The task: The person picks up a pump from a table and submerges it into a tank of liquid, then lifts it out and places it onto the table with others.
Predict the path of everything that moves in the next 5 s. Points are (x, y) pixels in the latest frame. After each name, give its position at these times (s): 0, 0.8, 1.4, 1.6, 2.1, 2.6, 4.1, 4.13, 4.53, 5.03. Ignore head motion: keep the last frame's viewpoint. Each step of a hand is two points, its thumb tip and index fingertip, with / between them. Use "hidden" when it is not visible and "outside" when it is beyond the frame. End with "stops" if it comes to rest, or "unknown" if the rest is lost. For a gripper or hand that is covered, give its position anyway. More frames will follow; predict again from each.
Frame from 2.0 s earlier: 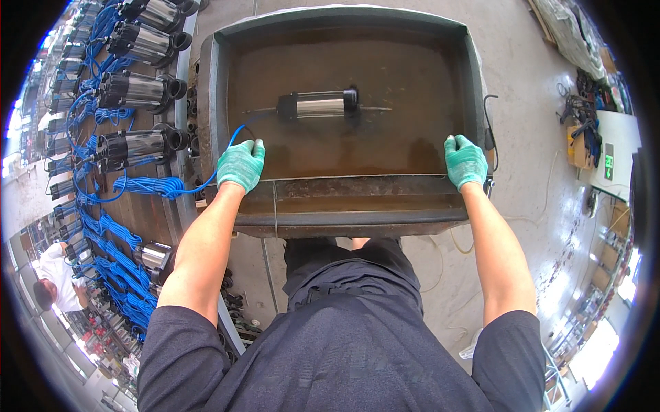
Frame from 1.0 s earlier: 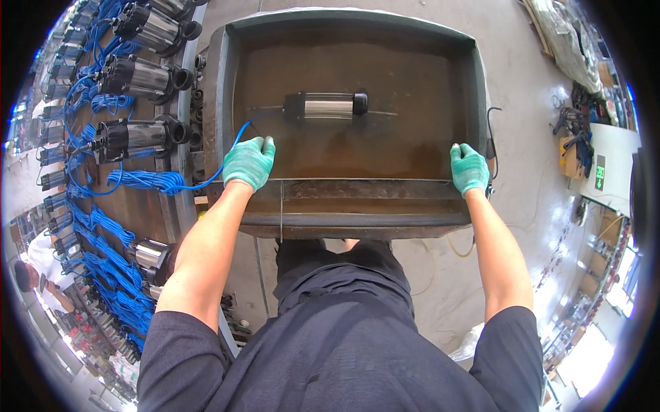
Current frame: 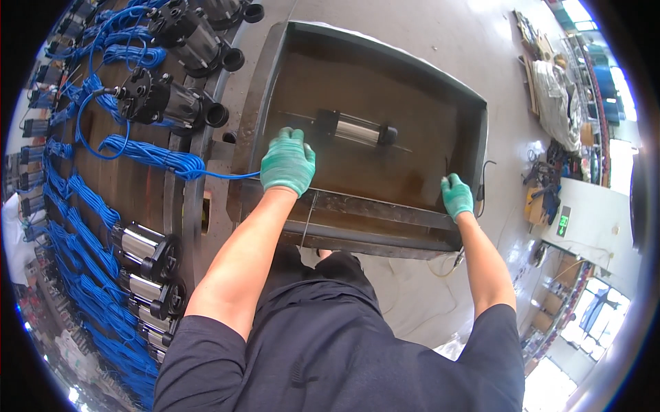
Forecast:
steel and black pump with blue cable: (357, 130) (354, 130) (394, 194) (372, 223) (350, 228) stops
metal T-handle plug tube: (298, 115) (298, 115) (295, 159) (278, 192) (268, 213) (276, 207) (278, 215) stops
left hand: (305, 144)/(298, 136) (317, 146)/(310, 148) (163, 174)/(177, 169) (190, 233)/(193, 220) (245, 235)/(228, 209) (265, 201)/(262, 206) (265, 210)/(267, 197) (266, 211)/(269, 197) (267, 223)/(263, 202) (263, 212)/(264, 197)
right hand: (444, 176)/(448, 177) (390, 133)/(404, 120) (451, 184)/(448, 178) (429, 216)/(426, 211) (390, 234)/(392, 224) (390, 239)/(392, 231) stops

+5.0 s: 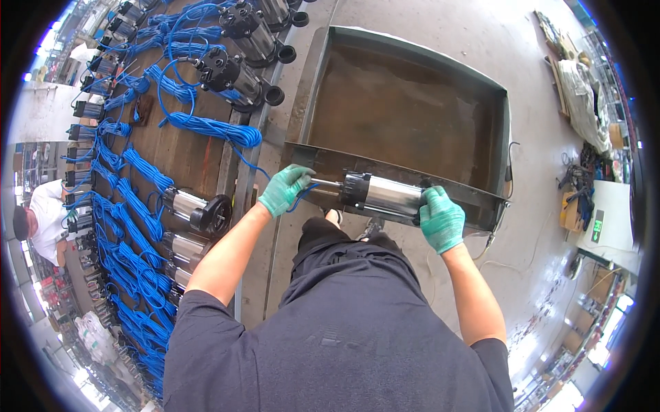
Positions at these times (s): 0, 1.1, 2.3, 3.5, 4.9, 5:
steel and black pump with blue cable: (388, 197) (384, 191) (382, 189) (379, 187) (398, 198) (408, 199)
metal T-handle valve tube with brass tip: hidden (446, 210) (433, 208) (429, 206) hidden hidden
metal T-handle plug tube: (323, 182) (296, 155) stops
left hand: (311, 178)/(313, 168) (342, 191)/(332, 170) (357, 204)/(340, 176) (354, 202)/(339, 170) (318, 179)/(317, 190) (326, 182)/(322, 194)
right hand: (426, 206)/(427, 198) (461, 188)/(465, 185) (437, 206)/(431, 190) (429, 211)/(426, 194) (462, 209)/(464, 205) (450, 203)/(454, 199)

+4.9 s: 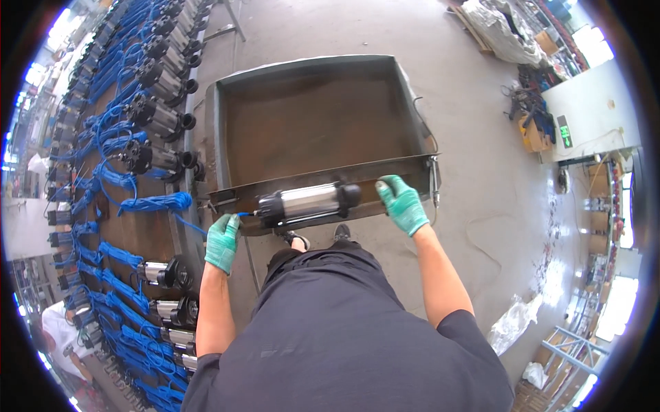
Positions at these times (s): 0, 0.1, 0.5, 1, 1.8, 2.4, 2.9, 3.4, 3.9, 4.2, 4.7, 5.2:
steel and black pump with blue cable: (309, 203) (317, 199) (356, 189) (353, 190) (292, 206) (337, 190) (330, 189) (304, 195) (233, 216) (158, 241) (178, 226) (155, 239)
left hand: (237, 215)/(241, 225) (233, 216)/(237, 226) (299, 205)/(297, 194) (300, 198)/(297, 189) (205, 221)/(213, 229) (271, 197)/(266, 192) (177, 204)/(174, 203) (191, 186)/(185, 203) (138, 245)/(139, 242) (91, 264)/(82, 274) (136, 236)/(127, 244) (139, 228)/(128, 205)
right hand: (379, 184)/(383, 180) (365, 185)/(373, 179) (377, 186)/(381, 182) (377, 188)/(380, 181) (330, 193)/(330, 182) (360, 186)/(363, 177) (368, 184)/(365, 180) (343, 191)/(331, 173) (283, 206)/(271, 193) (187, 225)/(187, 218) (180, 223)/(188, 211) (323, 204)/(324, 198)

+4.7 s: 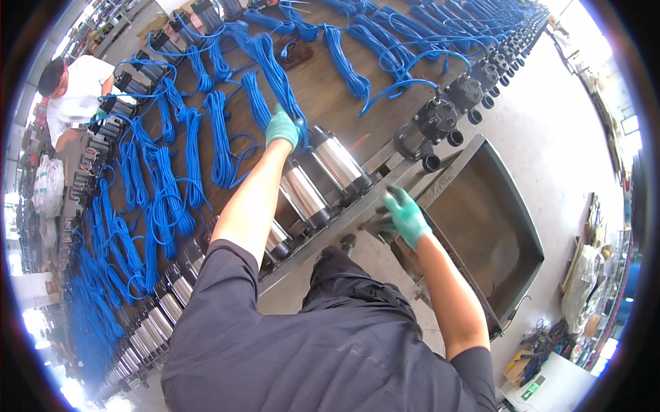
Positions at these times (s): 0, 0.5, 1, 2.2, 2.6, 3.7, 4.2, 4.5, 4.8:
steel and black pump with blue cable: (425, 129) (425, 129) (437, 142) (439, 279) (435, 273) stops
left hand: (299, 118)/(280, 108) (364, 151)/(376, 120) (446, 103)/(443, 132) (415, 233)/(402, 237) (423, 258)/(416, 241) (421, 262)/(416, 240) (421, 263)/(417, 240) stops
right hand: (386, 194)/(388, 187) (453, 299)/(451, 293) (439, 314)/(439, 308) (469, 305)/(477, 300) (467, 317)/(470, 316) (462, 312)/(461, 309) (467, 306)/(462, 303) (467, 304)/(461, 302) (470, 311)/(457, 308)

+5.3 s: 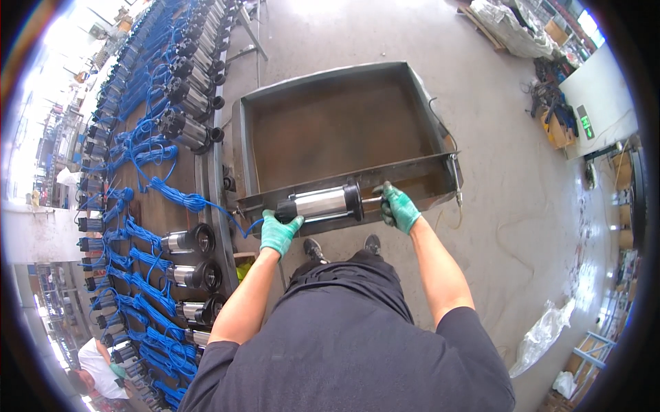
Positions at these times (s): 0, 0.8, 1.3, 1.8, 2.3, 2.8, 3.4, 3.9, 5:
metal air chuck with hose: (457, 181) (457, 181) (457, 181) (457, 181) (457, 181) (457, 181) (449, 168) (409, 219) (442, 206)
right hand: (387, 181)/(376, 193) (380, 188)/(381, 204) (386, 202)/(382, 189) (382, 205)/(380, 190) (377, 189)/(378, 201) (388, 182)/(393, 183) (440, 154)/(452, 149) (399, 188)/(391, 193) (431, 178)/(431, 170)

